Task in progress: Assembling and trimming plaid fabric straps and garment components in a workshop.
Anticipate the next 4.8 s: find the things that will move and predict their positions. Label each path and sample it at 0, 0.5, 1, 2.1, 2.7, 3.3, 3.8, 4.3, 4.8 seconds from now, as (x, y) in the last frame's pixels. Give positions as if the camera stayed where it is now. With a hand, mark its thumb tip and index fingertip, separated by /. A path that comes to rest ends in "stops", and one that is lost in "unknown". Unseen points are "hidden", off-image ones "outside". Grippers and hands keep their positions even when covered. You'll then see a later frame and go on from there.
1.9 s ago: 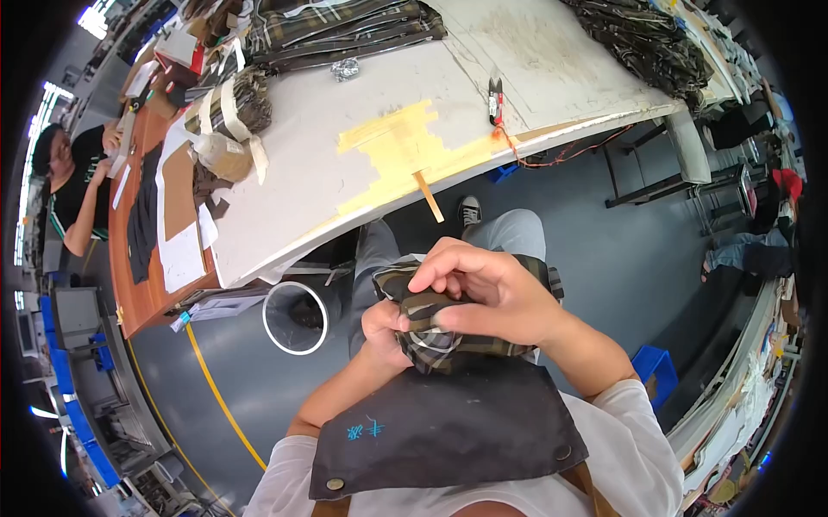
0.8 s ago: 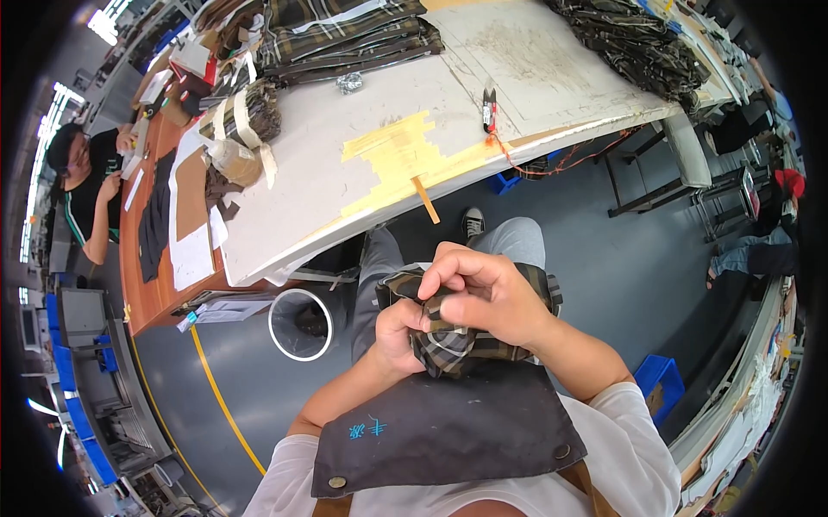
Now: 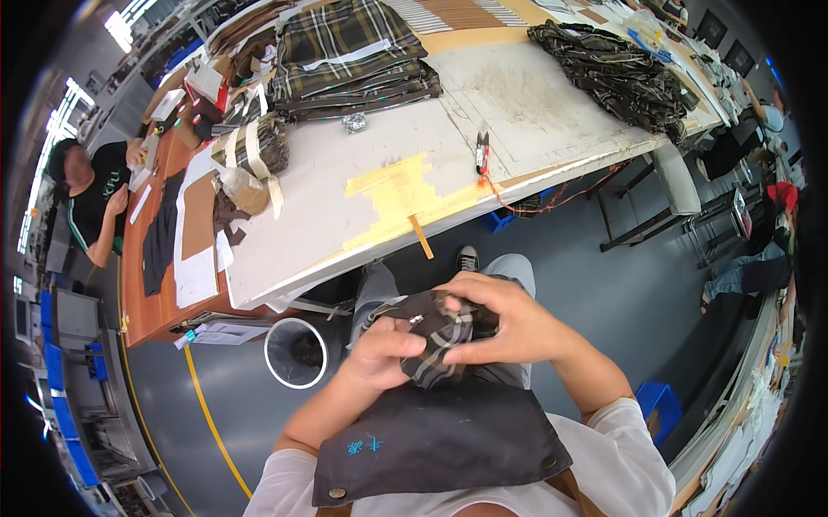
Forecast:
dark plaid zippered fabric pouch: (437, 336) (466, 331) (360, 50) (340, 41) (340, 41) (340, 41) (340, 41) (340, 41) hidden
dark plaid zippered fabric pouch: hidden hidden hidden (522, 185) (478, 304) (458, 308) (454, 287) (455, 305) (453, 296)
left hand: (399, 339)/(439, 307) (427, 334)/(423, 280) (309, 10)/outside (525, 165)/(530, 152) (463, 305)/(466, 268) (433, 289)/(432, 279) (434, 294)/(442, 271) (435, 307)/(438, 292) (419, 307)/(411, 285)
right hand: (452, 360)/(438, 303) (452, 315)/(444, 289) outside (505, 297)/(507, 274) (505, 282)/(503, 269) (468, 291)/(468, 279) (468, 302)/(459, 286) (461, 299)/(459, 288) (478, 287)/(474, 272)

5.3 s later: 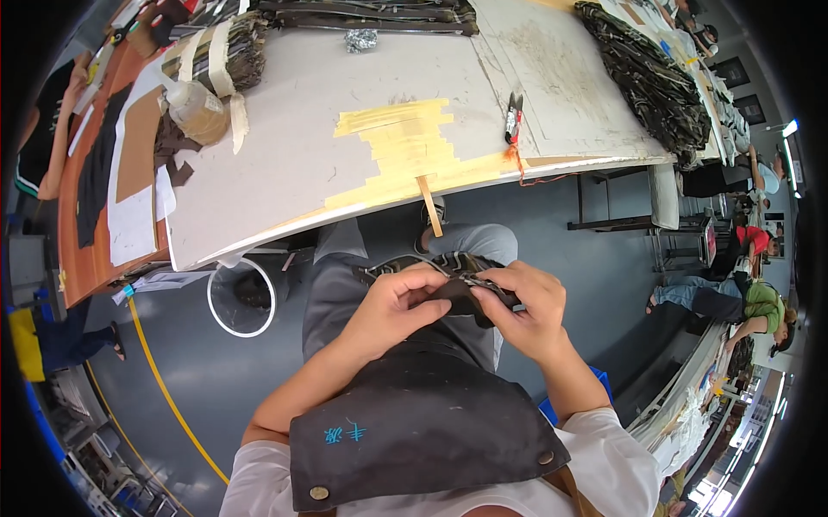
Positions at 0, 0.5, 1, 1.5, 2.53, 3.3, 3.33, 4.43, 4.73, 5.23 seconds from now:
dark plaid zippered fabric pouch: (450, 284) (437, 290) (437, 286) (436, 284) (435, 278) (438, 263) (436, 260) (433, 249) stops
left hand: (447, 309)/(452, 288) (433, 325)/(446, 305) (432, 272)/(447, 269) (427, 261)/(446, 260) (420, 251)/(438, 250) (418, 229)/(434, 227) (417, 224)/(433, 222) (429, 234)/(428, 233) stops
right hand: (476, 290)/(485, 276) (463, 308)/(469, 298) (462, 267)/(462, 258) (454, 256)/(458, 253) (450, 247)/(452, 246) (449, 228)/(453, 222) (447, 230)/(452, 223) (440, 230)/(440, 224) (438, 233)/(438, 226) (436, 228)/(438, 219)

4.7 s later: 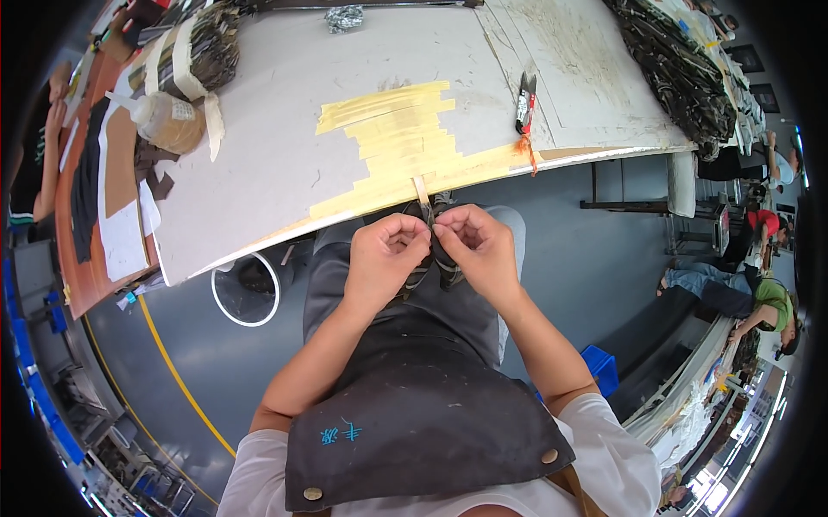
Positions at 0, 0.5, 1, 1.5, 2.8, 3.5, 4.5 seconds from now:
dark plaid zippered fabric pouch: (435, 248) (435, 249) (434, 248) (434, 246) (435, 246) (427, 257) (444, 281)
left hand: (426, 235)/(427, 234) (425, 236)/(423, 234) (422, 220)/(420, 220) (422, 218)/(421, 220) (416, 215)/(415, 216) (426, 211)/(434, 201) (426, 290)/(417, 275)
right hand: (440, 231)/(440, 224) (437, 227)/(439, 217) (435, 221)/(437, 218) (430, 209)/(435, 213) (434, 218)/(437, 203) (435, 216)/(439, 204) (462, 308)/(469, 295)

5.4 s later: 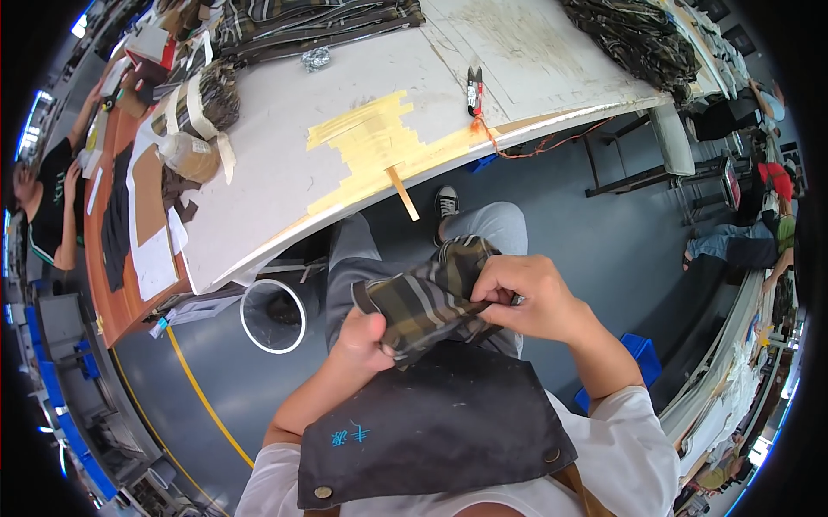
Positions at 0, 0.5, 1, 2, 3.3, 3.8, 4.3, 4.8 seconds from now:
dark plaid zippered fabric pouch: (430, 300) (425, 291) (433, 279) (432, 308) (440, 281) (423, 278) (425, 273) (426, 271)
left hand: (378, 315)/(426, 284) (382, 276)/(435, 253) (358, 265)/(406, 241) (379, 323)/(411, 264) (430, 269)/(453, 257) (422, 272)/(446, 260) (414, 244)/(441, 243) (414, 239)/(434, 238)
right hand: (483, 312)/(479, 297) (416, 301)/(410, 266) (384, 259)/(384, 261) (449, 327)/(453, 288) (474, 263)/(467, 249) (457, 262)/(446, 244) (445, 239)/(445, 234) (444, 231)/(446, 234)

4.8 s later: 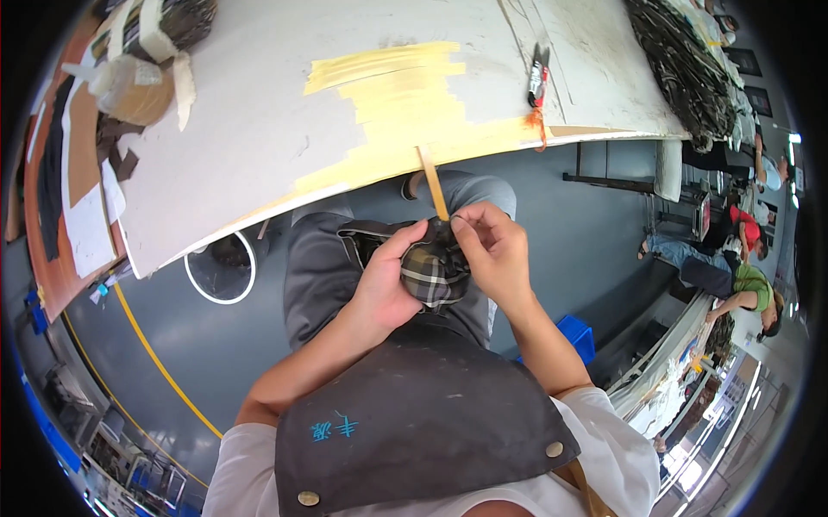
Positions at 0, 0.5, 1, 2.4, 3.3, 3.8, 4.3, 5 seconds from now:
dark plaid zippered fabric pouch: (427, 264) (425, 256) (423, 240) (441, 257) stops
left hand: (417, 222)/(440, 226) (416, 210)/(436, 214) (402, 188)/(427, 189) (422, 200)/(423, 193) (430, 201)/(426, 191) (428, 199)/(421, 197) (423, 192)/(421, 188) (422, 184)/(420, 182)
right hand: (456, 222)/(457, 225) (457, 215)/(458, 217) (451, 209)/(454, 205) (436, 198)/(434, 200) (439, 205)/(436, 202) (443, 192)/(443, 188) (441, 186)/(442, 177) (439, 185)/(437, 175)

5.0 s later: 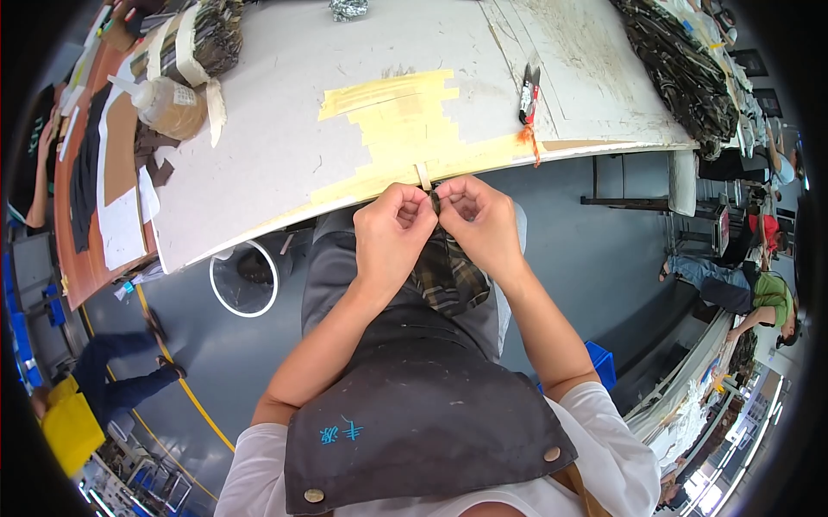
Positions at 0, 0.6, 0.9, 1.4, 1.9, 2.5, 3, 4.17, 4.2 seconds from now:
dark plaid zippered fabric pouch: (448, 266) (442, 266) (439, 258) (435, 256) (436, 254) (441, 280) (429, 328) (410, 347) (410, 348)
left hand: (426, 203)/(424, 201) (427, 202)/(425, 199) (414, 209)/(404, 192) (430, 209)/(430, 203) (428, 201)/(426, 204) (406, 312)/(414, 298) (399, 373)/(433, 320) (360, 342)/(425, 299) (359, 343)/(424, 301)
right hand: (442, 203)/(441, 194) (438, 203)/(442, 191) (437, 193)/(442, 191) (442, 210)/(442, 199) (439, 199)/(436, 189) (461, 315)/(458, 300) (454, 367)/(455, 356) (381, 325)/(384, 310) (384, 332)/(383, 313)

